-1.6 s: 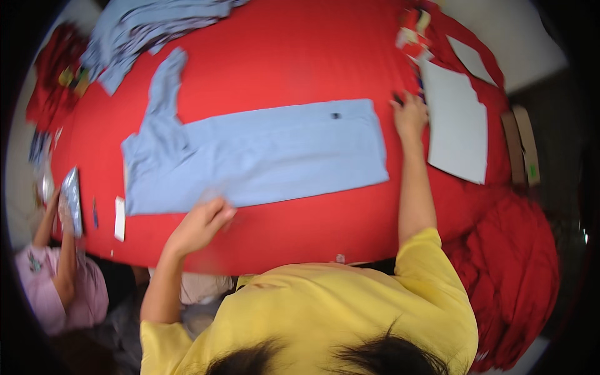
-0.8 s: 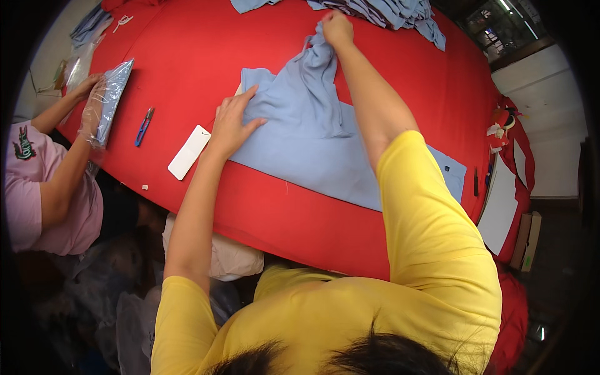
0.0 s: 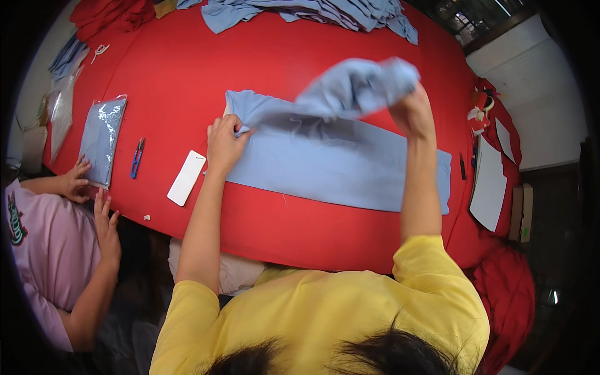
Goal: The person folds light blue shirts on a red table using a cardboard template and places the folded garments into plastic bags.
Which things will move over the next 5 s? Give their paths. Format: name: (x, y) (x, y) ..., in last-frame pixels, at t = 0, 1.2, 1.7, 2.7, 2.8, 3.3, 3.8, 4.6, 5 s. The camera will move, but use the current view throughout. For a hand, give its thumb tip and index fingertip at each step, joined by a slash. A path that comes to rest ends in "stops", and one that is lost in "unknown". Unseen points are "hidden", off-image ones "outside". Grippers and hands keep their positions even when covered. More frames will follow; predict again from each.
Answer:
light blue shirt with hang tag: (328, 159) (321, 145) (290, 138) (285, 139) (286, 140) (285, 139) (273, 134) (312, 150) (334, 127)
left hand: (249, 132)/(236, 130) (364, 172)/(368, 151) (344, 155)/(344, 148) (394, 161)/(399, 154) (394, 170)/(397, 162) (392, 183)/(391, 173) (338, 133)/(330, 124) (296, 177)/(291, 179) (318, 166)/(306, 162)
right hand: (383, 87)/(380, 70) (438, 184)/(444, 182) (386, 178)/(385, 167) (403, 187)/(401, 183) (406, 177)/(404, 173) (398, 164)/(398, 167) (413, 178)/(408, 167) (361, 137)/(367, 120) (352, 152)/(353, 125)

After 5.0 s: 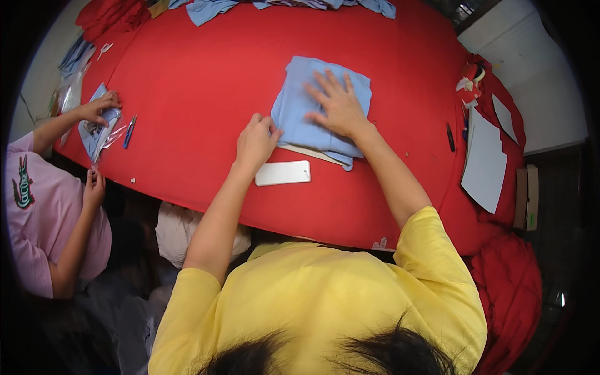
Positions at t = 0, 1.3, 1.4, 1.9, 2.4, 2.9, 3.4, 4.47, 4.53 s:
light blue shirt with hang tag: (321, 108) (333, 123) (332, 124) (331, 133) (305, 127) (135, 85) (154, 50) (162, 42) (162, 42)
left hand: (279, 131)/(269, 128) (279, 142)/(274, 146) (281, 143)/(275, 147) (277, 152)/(267, 132) (285, 159)/(278, 143) (133, 57)/(135, 48) (167, 30)/(153, 22) (254, 82)/(242, 77) (250, 89)/(239, 87)
right hand: (311, 114)/(311, 89) (351, 150)/(356, 152) (351, 151)/(359, 151) (350, 151)/(357, 144) (349, 116)/(344, 107) (216, 28)/(219, 22) outside (362, 168)/(373, 147) (370, 170)/(383, 151)

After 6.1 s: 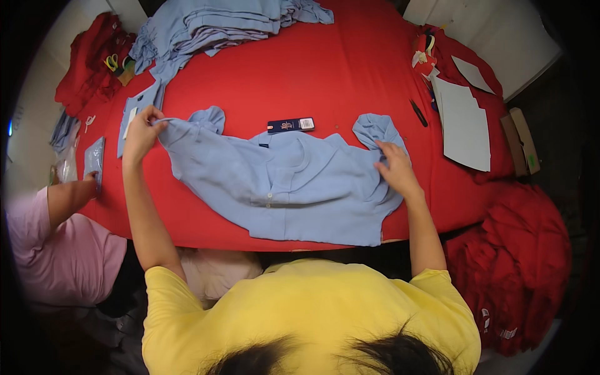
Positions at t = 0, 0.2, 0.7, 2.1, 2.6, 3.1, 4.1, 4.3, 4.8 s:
light blue shirt with hang tag: (286, 183) (280, 176) outside (319, 113) stops
folded blue shirt in clear plastic bag: (94, 161) (94, 161) (94, 161) (94, 161) (94, 161) (94, 161) (190, 164) (214, 167) (372, 161)
left hand: (164, 125)/(163, 122) (132, 110)/(134, 110) outside unknown
right hand: (378, 165)/(379, 151) (387, 166)/(386, 162) (554, 94)/(546, 78) (362, 162)/(361, 160) (361, 163)/(360, 160) (342, 149)/(339, 143) (217, 120)/(205, 136) (249, 162)/(234, 145) (406, 179)/(399, 169)

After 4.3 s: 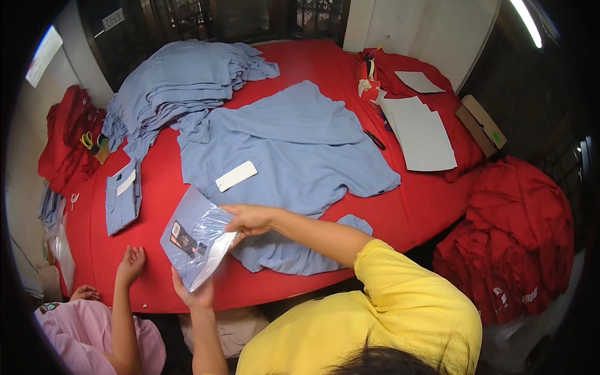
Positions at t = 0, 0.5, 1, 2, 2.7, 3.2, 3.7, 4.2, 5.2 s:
light blue shirt with hang tag: (281, 164) (281, 164) (281, 164) (288, 179) (289, 221) (286, 217) (284, 216) (281, 219) (278, 214)
folded blue shirt in clear plastic bag: (198, 237) (343, 194) (429, 64) (407, 69) stops
left hand: (174, 265)/(185, 246) (324, 209)/(325, 199) (315, 172)/(305, 163) (253, 255)/(243, 241) (229, 282)/(223, 272) (177, 116)/(170, 116) (185, 176)/(179, 178) (171, 216)/(161, 212) (198, 294)/(200, 285)
right hand: (226, 227)/(210, 215) (370, 205)/(362, 198) (441, 68)/(440, 65) (358, 192)/(355, 185) (372, 179)/(372, 166) (336, 122)/(337, 113) (358, 130)/(358, 118) (343, 166)/(346, 145) (406, 234)/(411, 228)

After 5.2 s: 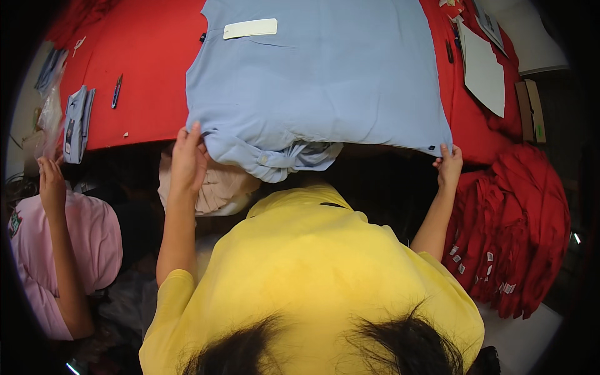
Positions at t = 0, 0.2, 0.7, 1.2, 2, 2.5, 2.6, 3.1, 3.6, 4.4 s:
light blue shirt with hang tag: (319, 66) (316, 72) (322, 57) (317, 62) (300, 56) (310, 48) (308, 46) (298, 43) (292, 49) (326, 75)
cardboard template sheet: (483, 70) (483, 70) (483, 70) (483, 70) outside (239, 52) (239, 55) (234, 51) (261, 69) (195, 55)
left hand: (200, 128)/(204, 119) (214, 139)/(198, 126) (245, 41)/(245, 24) (136, 41)/(120, 52) (194, 14)/(191, 13) (191, 105)/(183, 108) (185, 103)/(178, 103) (247, 52)/(223, 37) (244, 60)/(217, 49) (227, 58)/(232, 43)
right hand: (442, 145)/(447, 143) (425, 145)/(434, 137) (312, 147)/(315, 144) (452, 97)/(457, 101) (451, 10)/(444, 4) (265, 15)/(264, 14) (263, 15)/(262, 13) (260, 13)/(255, 7) outside (397, 16)/(390, 9)

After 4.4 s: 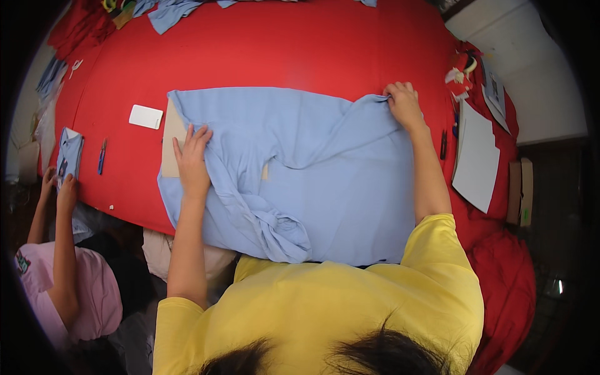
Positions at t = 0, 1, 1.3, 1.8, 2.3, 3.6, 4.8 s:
light blue shirt with hang tag: (305, 173) (292, 183) (287, 186) (287, 182) (272, 171) (297, 142) (290, 138)
cardboard template sheet: (172, 145) (169, 146) (208, 164) (215, 163) (168, 163) hidden (166, 127)
left hand: (204, 149)/(210, 131) (210, 163)/(202, 150) (203, 167)/(200, 130) (206, 165)/(196, 136) (170, 99)/(196, 114) (180, 124)/(174, 122) (183, 135)/(186, 121)
right hand: (394, 102)/(387, 92) (287, 253)/(276, 236) (353, 167)/(339, 145) (256, 262)/(267, 248) (218, 138)/(207, 131) (401, 151)/(418, 139) (351, 166)/(343, 161)

